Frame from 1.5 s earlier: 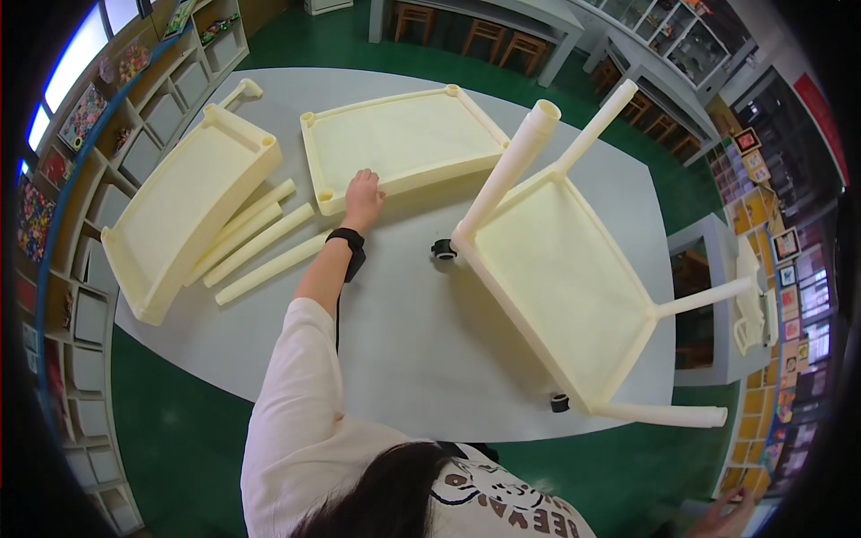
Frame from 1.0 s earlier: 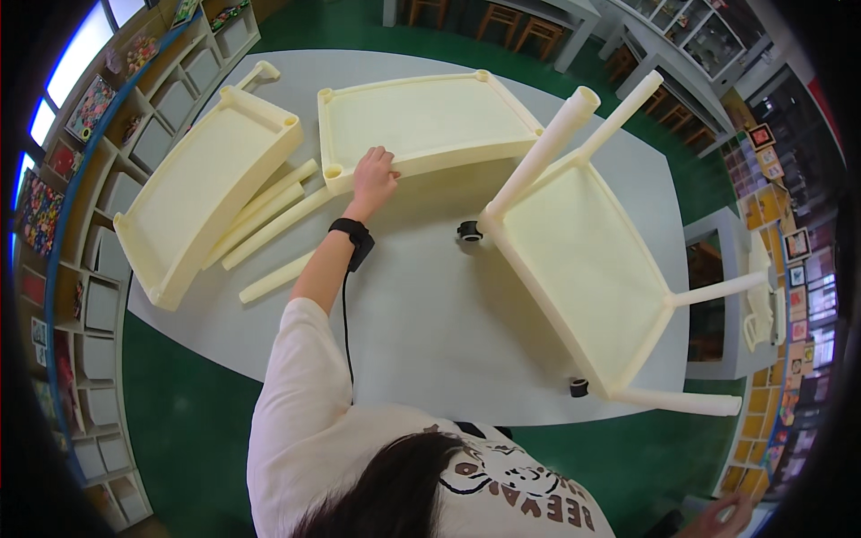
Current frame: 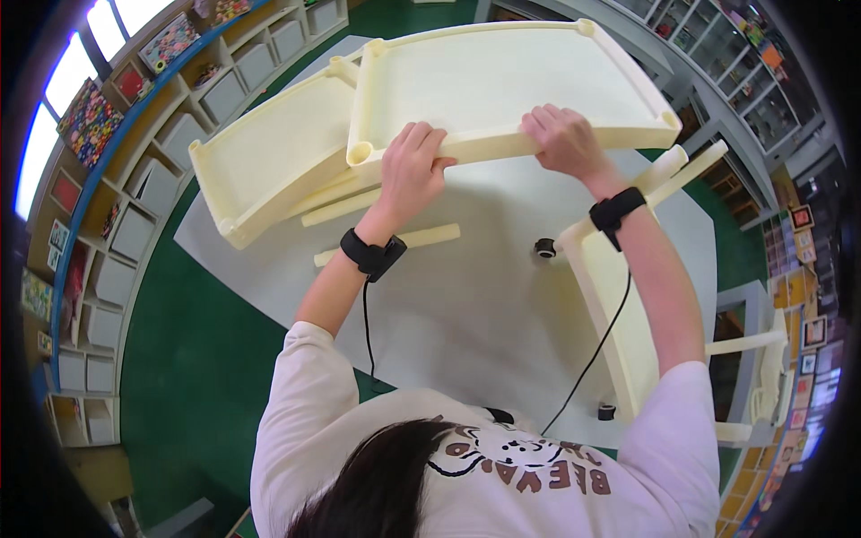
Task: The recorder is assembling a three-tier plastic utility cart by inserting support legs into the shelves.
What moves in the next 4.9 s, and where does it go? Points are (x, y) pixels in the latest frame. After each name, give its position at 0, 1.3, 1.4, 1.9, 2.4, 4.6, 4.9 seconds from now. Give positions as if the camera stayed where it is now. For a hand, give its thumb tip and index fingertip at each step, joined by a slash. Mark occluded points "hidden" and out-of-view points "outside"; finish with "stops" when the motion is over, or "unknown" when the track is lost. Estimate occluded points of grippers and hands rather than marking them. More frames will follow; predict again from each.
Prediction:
cream plastic shelf tray: (504, 87) (794, 207) (805, 218) (835, 306) (810, 268) (742, 269) (742, 273)
left hand: (446, 155)/(444, 136) (603, 172)/(590, 103) (619, 171)/(603, 99) (658, 170)/(654, 162) (658, 190)/(650, 195) (681, 297)/(682, 214) (666, 306)/(709, 241)

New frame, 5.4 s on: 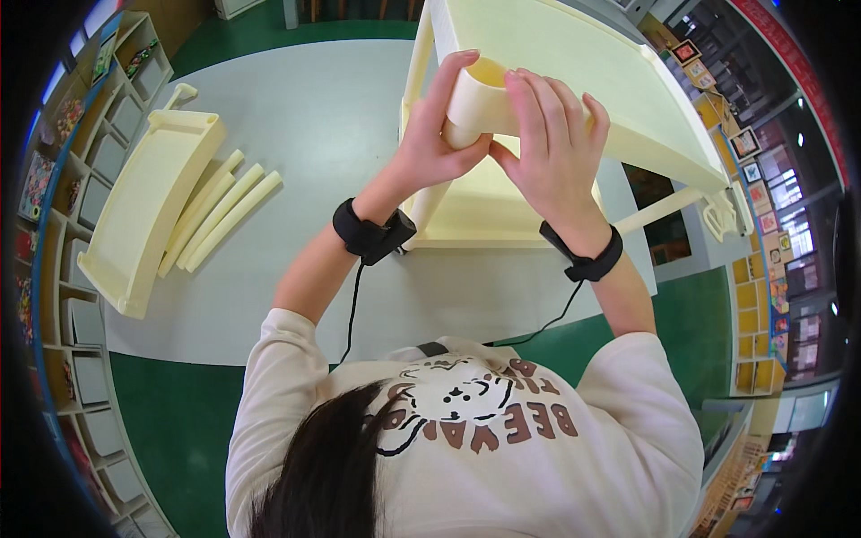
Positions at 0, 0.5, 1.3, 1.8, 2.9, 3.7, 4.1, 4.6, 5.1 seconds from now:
cream plastic shelf tray: (572, 81) (599, 98) (646, 121) (656, 123) (668, 121) (680, 134) (690, 145) stops
wheeled cart base with four legs: (491, 202) (520, 197) (648, 217) (615, 212) (628, 209) (636, 219) (651, 225) (643, 223) (638, 223)
left hand: (484, 130)/(471, 48) (438, 126)/(405, 51) (528, 151)/(565, 78) (664, 152)/(696, 144) (664, 151)/(697, 141) (669, 175)/(707, 158) (666, 182)/(705, 158) (662, 178)/(700, 159) (667, 176)/(698, 164)
right hand: (501, 123)/(509, 65) (664, 183)/(722, 190) (653, 159)/(691, 148) (652, 167)/(646, 159) (645, 159)/(639, 158) (648, 164)/(639, 157) (690, 162)/(664, 167) (704, 161)/(681, 162) (697, 160)/(672, 155)

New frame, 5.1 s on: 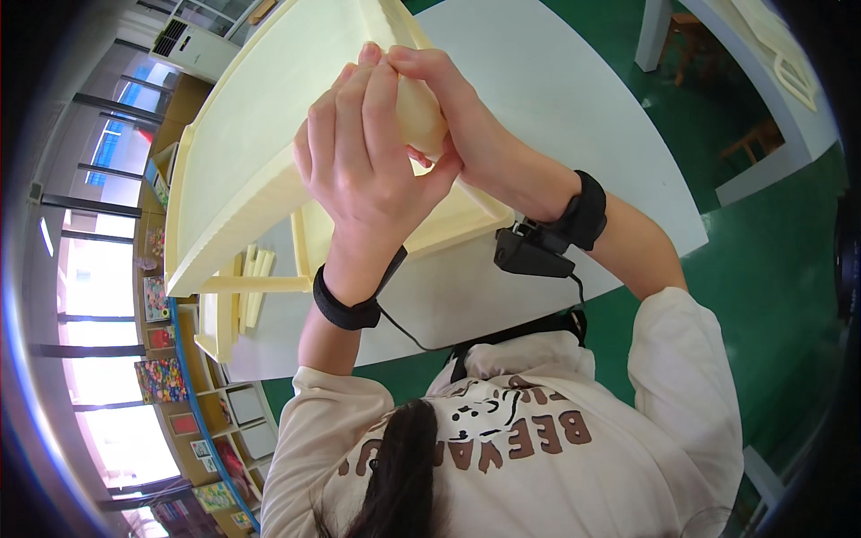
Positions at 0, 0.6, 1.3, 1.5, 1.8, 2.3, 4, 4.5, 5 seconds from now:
cream plastic shelf tray: (269, 134) (263, 155) (352, 65) (224, 174) (232, 178) (272, 128) (316, 92) (315, 115) (307, 137)
wheeled cart base with four legs: (437, 215) (336, 242) (420, 183) (299, 275) (271, 259) (320, 248) (318, 206) (358, 240) (362, 262)
left hand: (421, 115)/(396, 60) (457, 119)/(422, 36) (253, 269)/(188, 252) (274, 268)/(206, 218) (313, 282)/(247, 233) (252, 157)/(202, 134) (281, 259)/(237, 258) (301, 242)/(235, 251) (302, 257)/(242, 279)
right hand: (402, 48)/(363, 96) (473, 11)/(423, 35) outside (572, 3)/outside (301, 272)/(312, 205) (392, 240)/(452, 180) (520, 0)/outside (498, 30)/outside (499, 26)/outside

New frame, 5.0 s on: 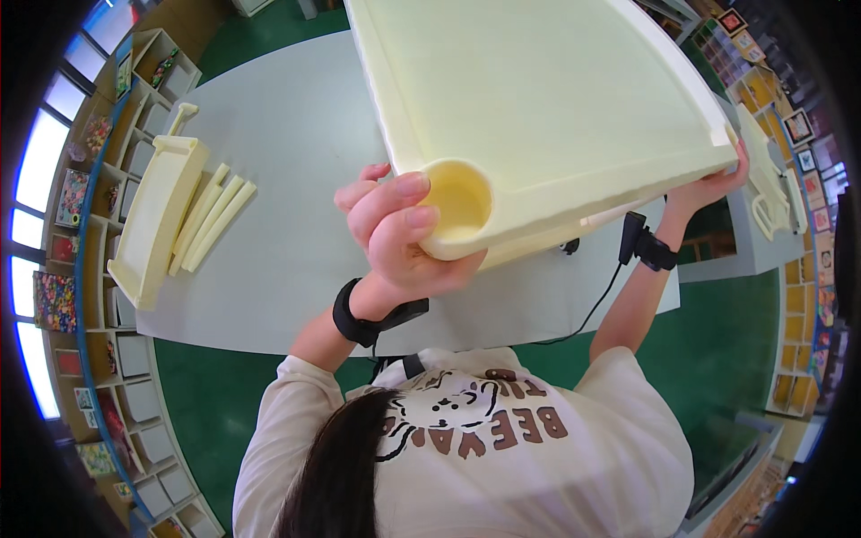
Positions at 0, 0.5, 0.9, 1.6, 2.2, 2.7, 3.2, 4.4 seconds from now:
cream plastic shelf tray: (531, 94) (533, 80) (545, 69) (551, 48) (523, 63) (490, 108) (472, 135) (367, 115)
wheeled cart base with four legs: (525, 246) (516, 246) (536, 232) (480, 165) (450, 188) (404, 262) (402, 271) (315, 263)
left hand: (482, 216)/(428, 213) (463, 222)/(414, 206) (467, 208)/(351, 171) (337, 44)/(301, 22) (337, 97)/(325, 82) (339, 145)/(316, 118) (349, 161)/(344, 121) (328, 182)/(297, 134)
right hand: (676, 127)/(738, 140) (676, 129)/(732, 142) (673, 121)/(718, 122) (682, 99)/(683, 88) (547, 256)/(593, 177) (331, 94)/(261, 90) (333, 133)/(260, 102) (350, 171)/(294, 132)

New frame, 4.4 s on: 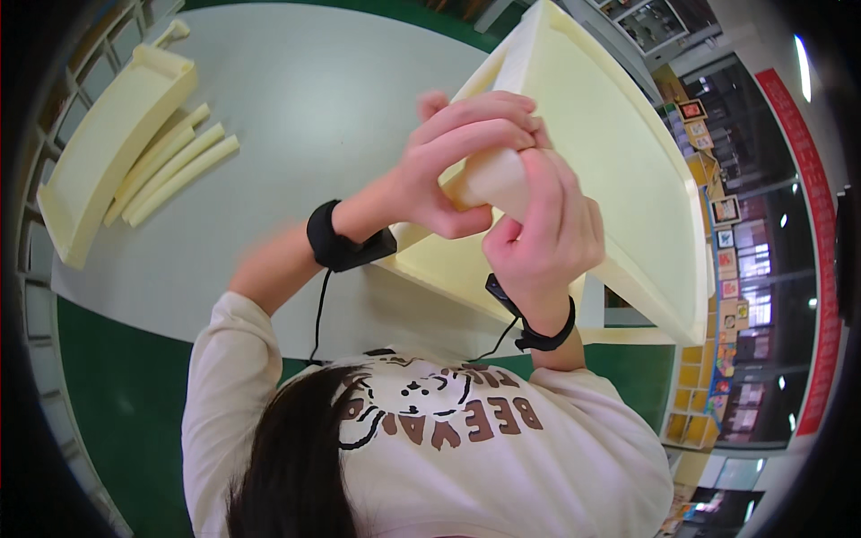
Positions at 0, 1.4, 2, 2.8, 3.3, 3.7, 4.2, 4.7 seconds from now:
cream plastic shelf tray: (612, 175) (573, 217) (574, 190) (589, 188) (610, 179) (617, 199) (607, 197) (634, 177)
wheeled cart base with four legs: (464, 262) hidden (522, 288) (462, 221) (497, 239) (506, 251) (505, 249) (538, 247)
left hand: (482, 185)/(520, 139) (388, 91)/(357, 29) (410, 90)/(396, 43) (522, 367)/(598, 356) (525, 151)/(576, 88) (527, 154)/(563, 111) (522, 168)/(543, 125) (551, 246)/(610, 211)
right hand: (533, 190)/(532, 140) (657, 316)/(674, 323) (619, 312)/(674, 323) (679, 275)/(692, 268) (686, 208)/(692, 194) (681, 327)/(707, 305) (638, 323)/(677, 346) (662, 303)/(694, 309)

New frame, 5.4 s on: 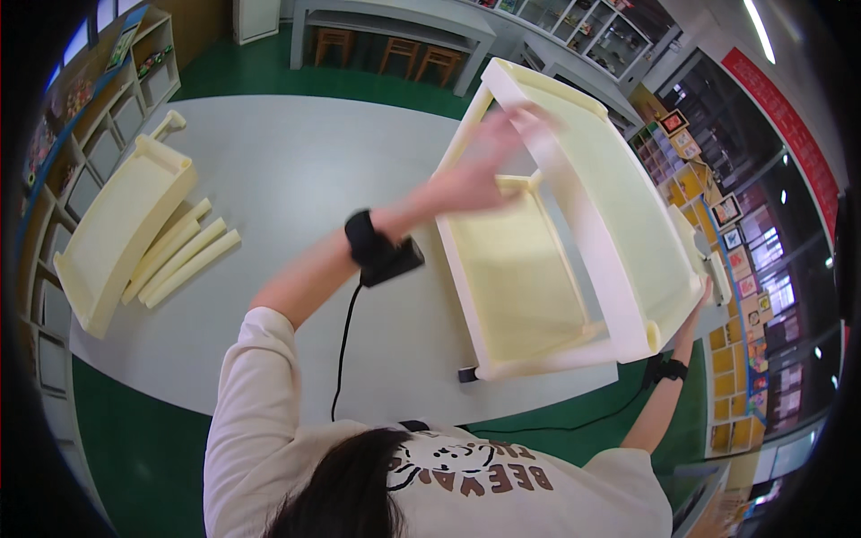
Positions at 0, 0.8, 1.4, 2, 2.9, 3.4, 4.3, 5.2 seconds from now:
cream plastic shelf tray: (605, 208) (603, 211) (592, 200) (542, 192) (515, 171) stops
wheeled cart base with four legs: (518, 276) (513, 272) (496, 272) (460, 278) (439, 271) stops
cream plastic tube leg: (192, 268) (192, 268) (192, 268) (192, 268) (192, 268) (189, 280) (194, 275) (428, 266)
left hand: (512, 187)/(562, 136) (485, 63)/(487, 75) (431, 58)/(436, 68) (340, 76)/(349, 92) (216, 328)/(214, 317) (177, 297)/(173, 279) (159, 301)/(152, 299) (356, 182)/(359, 199)
right hand: (684, 292)/(704, 281) (634, 378)/(609, 341) (658, 341)/(633, 312) (656, 312)/(633, 282) (633, 335)/(629, 320) (385, 394)/(389, 384) (178, 291)/(180, 253) (337, 225)/(372, 213)

